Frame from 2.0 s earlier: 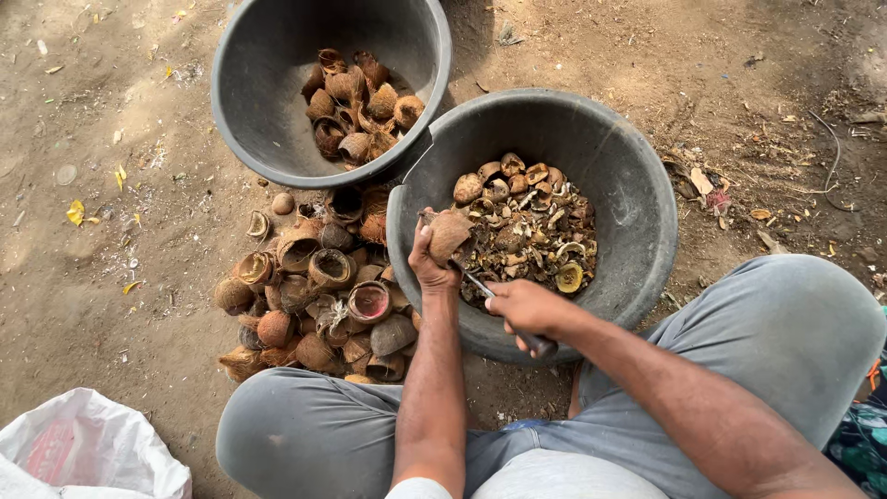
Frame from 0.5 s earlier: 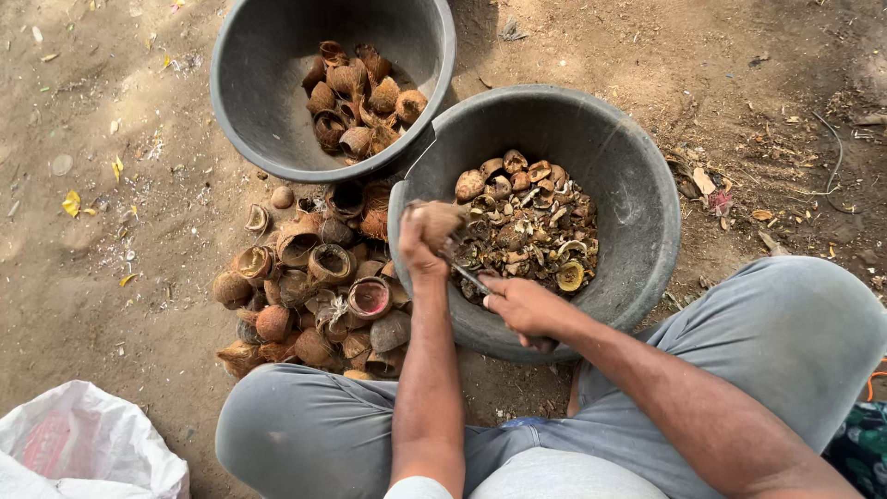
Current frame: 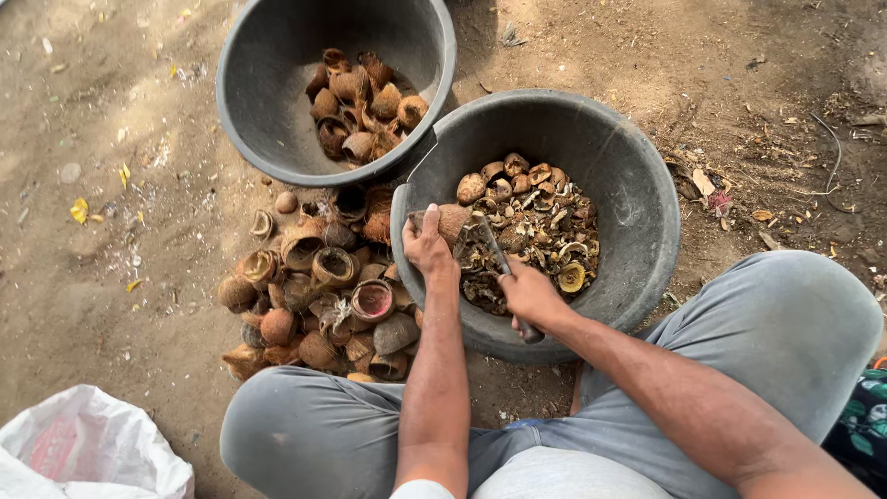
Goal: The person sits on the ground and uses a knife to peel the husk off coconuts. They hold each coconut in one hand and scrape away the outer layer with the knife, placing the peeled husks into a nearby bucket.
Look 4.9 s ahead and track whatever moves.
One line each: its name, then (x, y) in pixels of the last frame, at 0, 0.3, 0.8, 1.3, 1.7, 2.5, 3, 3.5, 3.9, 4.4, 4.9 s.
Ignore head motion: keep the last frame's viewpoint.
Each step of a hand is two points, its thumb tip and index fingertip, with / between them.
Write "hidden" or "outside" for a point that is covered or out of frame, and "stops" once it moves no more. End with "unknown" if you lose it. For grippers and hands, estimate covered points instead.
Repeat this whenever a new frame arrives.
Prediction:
knife: (504, 269) (497, 269) (491, 286) (495, 290) (496, 283) (485, 300) (495, 281) (491, 292) (499, 279) (537, 225) (511, 241)
brown coconut shell: (450, 225) (445, 231) (446, 235) (435, 238) (431, 239) (428, 241) (448, 237) (449, 237) (450, 235) (434, 225) (444, 233)
left hand: (431, 206)/(417, 208) (424, 208)/(443, 203) (424, 210)/(440, 210) (423, 218)/(432, 209) (425, 217)/(433, 208) (404, 225)/(433, 206) (431, 225)/(434, 214) (427, 215)/(437, 208) (428, 222)/(434, 213) (443, 208)/(416, 197) (417, 220)/(426, 208)
right hand: (501, 275)/(499, 259) (495, 282)/(495, 257) (495, 304)/(487, 269) (494, 302)/(480, 270) (506, 302)/(507, 284) (484, 309)/(466, 285) (497, 289)/(492, 271) (489, 299)/(485, 296) (500, 288)/(501, 270) (545, 248)/(550, 236) (509, 258)/(514, 227)

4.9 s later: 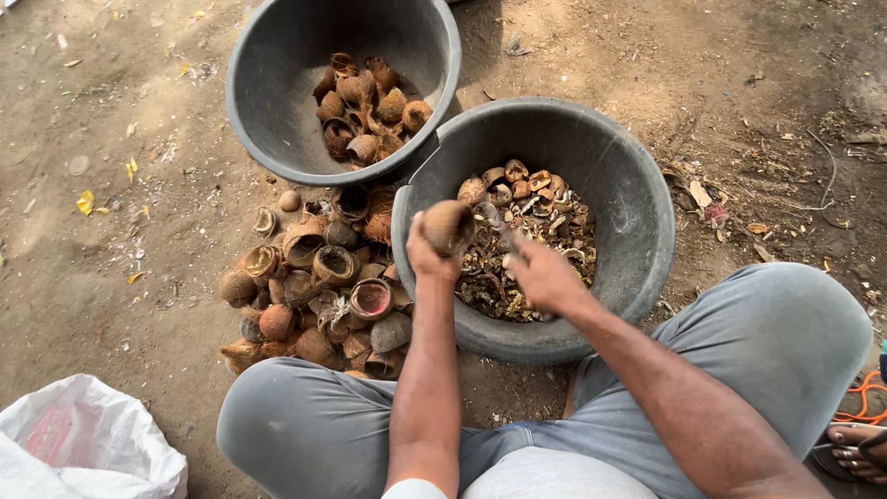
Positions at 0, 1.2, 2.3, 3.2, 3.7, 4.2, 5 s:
knife: (510, 243) (513, 220) (500, 232) (503, 265) (500, 262) (513, 252) (524, 246)
brown coconut shell: (448, 227) (249, 145) stops
brown cup-shaped coconut shell: (370, 298) (369, 284) (450, 252) (420, 236) (419, 244) (418, 235) (410, 238)
red-lined coconut kernel: (370, 297) (374, 283) (457, 249) (436, 236) (432, 244) (441, 238) (462, 292)
left hand: (419, 220)/(427, 209) (365, 263)/(337, 266) (428, 232)/(449, 224) (414, 224)/(419, 207) (416, 221)/(428, 213) (431, 220)/(420, 205) (381, 231)/(407, 212)
right hand: (508, 260)/(514, 230) (499, 244)/(507, 203) (495, 236)/(495, 239) (505, 278)/(505, 256) (512, 279)/(501, 256) (536, 276)/(525, 253) (541, 271)/(534, 243)

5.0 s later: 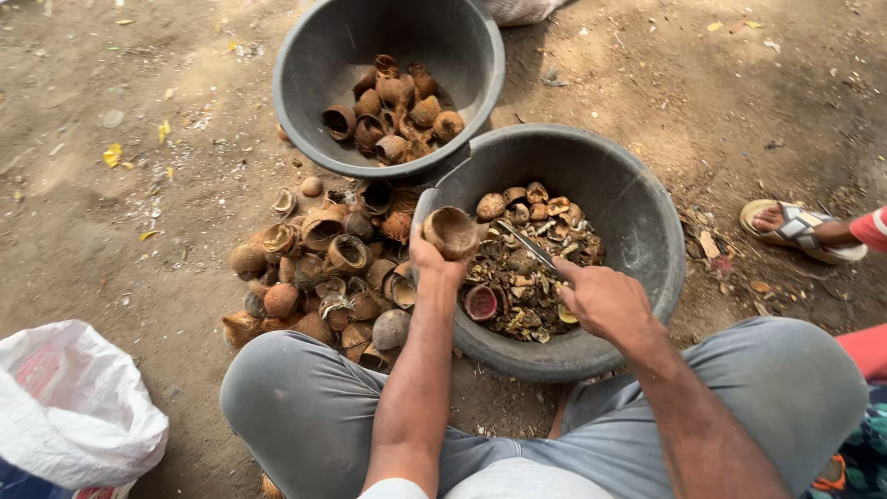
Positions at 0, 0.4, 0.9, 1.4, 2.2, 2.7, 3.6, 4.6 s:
knife: (549, 262) (542, 252) (527, 259) (509, 236) (517, 268) (510, 295) (507, 301) (508, 304)
brown cup-shaped coconut shell: (450, 233) (387, 108) stops
dark coconut shell half: hidden hidden hidden (395, 203) (463, 231) (452, 231) (469, 236) (474, 246)
left hand: (410, 226)/(437, 212) (357, 224)/(358, 230) (419, 259)/(416, 248) (382, 215)/(376, 220) (429, 220)/(462, 206) (424, 217)/(454, 204) (449, 219)/(466, 218) (463, 224)/(467, 230)
right hand: (562, 289)/(559, 261) (554, 277)/(550, 246) (539, 283)/(537, 255) (500, 267)/(512, 257) (507, 280)/(516, 293) (518, 320)/(516, 284) (509, 314)/(504, 288) (512, 316)/(503, 293)

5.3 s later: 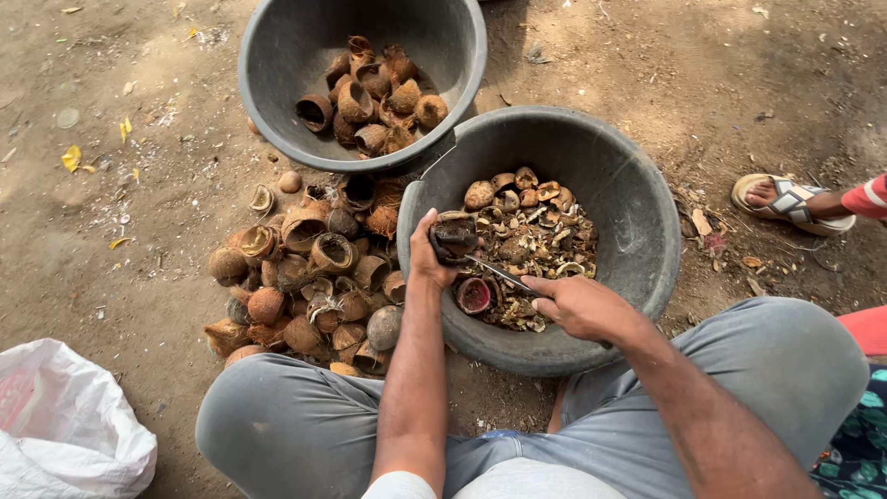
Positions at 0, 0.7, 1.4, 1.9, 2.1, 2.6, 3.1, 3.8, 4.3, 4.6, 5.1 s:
knife: (524, 286) (507, 288) (520, 274) (533, 229) (512, 230) (527, 224) (503, 305) (493, 305) (489, 307) (496, 299) (487, 299)
dark coconut shell half: (453, 236) (469, 244) (462, 237) (503, 242) (492, 254) (451, 235) (446, 236) (458, 241) (444, 241) (449, 238) (457, 243)
left hand: (432, 211)/(459, 214) (453, 225)/(460, 230) (441, 220)/(451, 212) (476, 231)/(496, 216) (465, 222)/(504, 232) (430, 227)/(436, 206) (419, 221)/(440, 200) (438, 222)/(453, 214) (428, 220)/(443, 217) (433, 218)/(445, 209) (440, 227)/(442, 220)
right hand: (540, 303)/(525, 277) (519, 303)/(510, 285) (524, 287)/(517, 272) (513, 247)/(522, 238) (517, 254)/(523, 213) (495, 248)/(524, 208) (506, 324)/(501, 294) (513, 323)/(503, 303) (492, 324)/(478, 316) (512, 319)/(502, 287) (496, 316)/(483, 292)

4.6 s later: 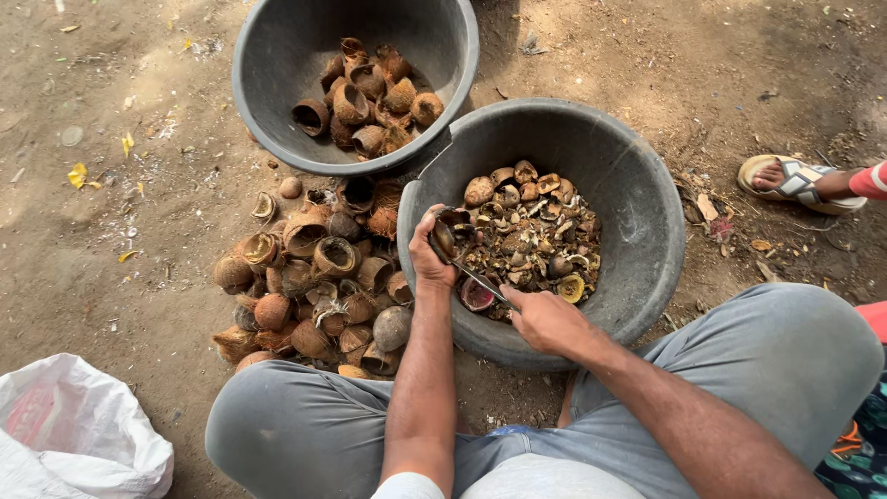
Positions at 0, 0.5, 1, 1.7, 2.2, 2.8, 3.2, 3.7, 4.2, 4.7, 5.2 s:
knife: (499, 295) (490, 296) (500, 280) (497, 292) (486, 297) (494, 287) (483, 296) (489, 286) (480, 296) (492, 284) (527, 239)
dark coconut shell half: (448, 236) (458, 240) (440, 230) (447, 233) (441, 233) (448, 232) (439, 233) (439, 231) (441, 240) (436, 235) (395, 134)
tan coconut kernel piece: (443, 237) (462, 238) (518, 224) stops
left hand: (431, 217)/(442, 207) (439, 225)/(441, 217) (416, 217)/(425, 198) (442, 226)/(446, 202) (441, 221)/(428, 210) (436, 225)/(440, 203) (435, 225)/(433, 214) (424, 220)/(427, 197) (423, 228)/(417, 218) (416, 226)/(421, 205) (357, 168)/(396, 157)
right hand: (517, 314)/(505, 282) (500, 312)/(486, 289) (508, 302)/(506, 266) (513, 314)/(503, 284) (499, 318)/(494, 292) (529, 314)/(508, 281) (494, 317)/(490, 293) (510, 310)/(500, 280) (488, 315)/(485, 286) (497, 301)/(492, 268) (515, 252)/(511, 225)

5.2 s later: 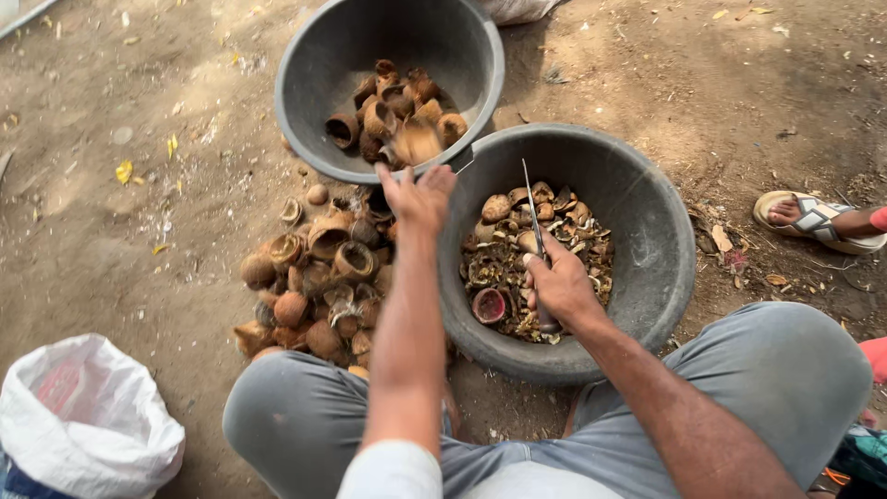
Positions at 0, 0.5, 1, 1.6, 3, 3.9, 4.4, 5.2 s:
knife: (539, 247) (520, 243) (523, 264) (510, 263) (533, 241) (507, 289) (495, 291) (500, 285)
dark coconut shell half: (417, 140) (412, 112) stops
small coconut shell with pale flesh: hidden hidden hidden hidden (509, 252) (460, 241) (465, 256) (475, 253)
left hand: (379, 170)/(416, 162) (384, 265)/(378, 260) (422, 267)/(415, 275) (437, 298)/(437, 282) (487, 230)/(515, 223) (442, 230)/(450, 213) (444, 241)/(446, 237) (450, 241)/(456, 239)
right hand: (527, 258)/(524, 232) (508, 267)/(519, 228) (512, 280)/(518, 246) (501, 279)/(510, 244) (519, 265)/(534, 237) (520, 312)/(516, 281) (516, 317)/(507, 286) (519, 315)/(514, 281)

